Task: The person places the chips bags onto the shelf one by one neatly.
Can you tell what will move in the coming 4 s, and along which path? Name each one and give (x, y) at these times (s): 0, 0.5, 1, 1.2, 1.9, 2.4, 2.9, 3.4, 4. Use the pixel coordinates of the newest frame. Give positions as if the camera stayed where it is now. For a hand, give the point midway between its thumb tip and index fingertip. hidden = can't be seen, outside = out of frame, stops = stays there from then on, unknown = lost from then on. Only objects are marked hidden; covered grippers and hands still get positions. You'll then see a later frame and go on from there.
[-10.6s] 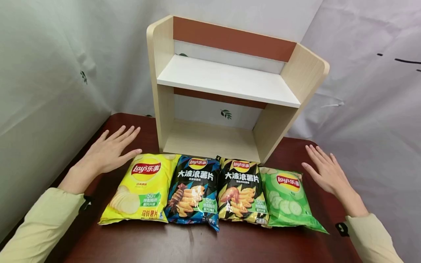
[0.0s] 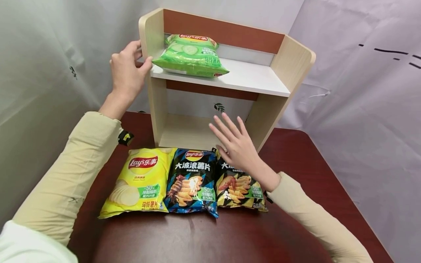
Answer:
black and yellow Lay's chips bag: (238, 184) (238, 184) (238, 184) (238, 184) (236, 178) (238, 177) (242, 176) (255, 170) (276, 144)

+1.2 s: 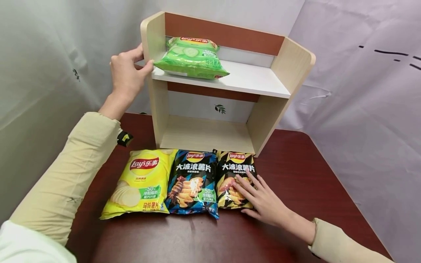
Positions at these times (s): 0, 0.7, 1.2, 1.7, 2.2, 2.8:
black and yellow Lay's chips bag: (237, 180) (237, 179) (238, 177) (243, 177) (255, 170) (275, 144)
right hand: (234, 201) (238, 194) (244, 189) (252, 186) (267, 183) (296, 160)

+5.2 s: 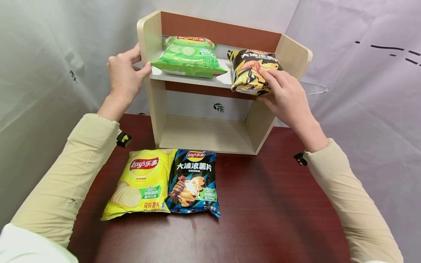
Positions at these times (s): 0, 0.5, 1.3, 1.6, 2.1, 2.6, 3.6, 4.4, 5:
blue and black Lay's chips bag: (194, 182) (194, 182) (194, 182) (194, 182) (194, 182) (194, 182) (193, 182) (198, 180) (204, 176)
right hand: (260, 82) (261, 80) (262, 80) (260, 86) (241, 115) (212, 149) (188, 201) (200, 194) (212, 179)

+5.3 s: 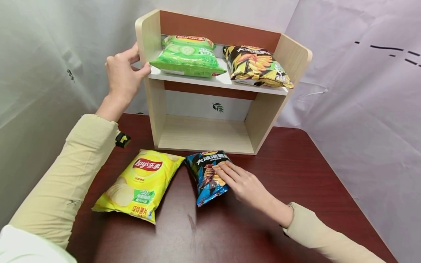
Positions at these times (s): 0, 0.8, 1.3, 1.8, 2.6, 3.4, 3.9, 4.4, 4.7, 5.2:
blue and black Lay's chips bag: (210, 175) (234, 145) (234, 142) (234, 136) stops
yellow Lay's chips bag: (140, 184) (140, 184) (140, 184) (140, 184) (140, 184) (140, 184) (140, 184) (150, 189) (154, 188) (162, 182)
right hand: (221, 174) (239, 148) (238, 146) (236, 144) (232, 145) (175, 163) (136, 208) (151, 216) (161, 203) (163, 188)

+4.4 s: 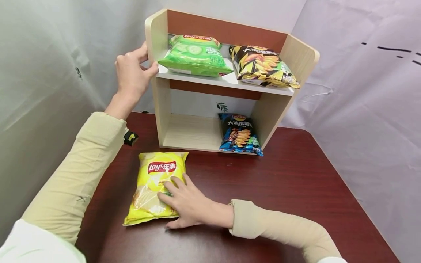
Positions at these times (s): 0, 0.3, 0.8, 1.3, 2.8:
yellow Lay's chips bag: (157, 186) (160, 185) (168, 180) (186, 158) (192, 129)
left hand: (148, 48) (148, 48) (148, 48) (148, 47) (152, 70)
right hand: (156, 213) (166, 200) (169, 185) (191, 163) (191, 143)

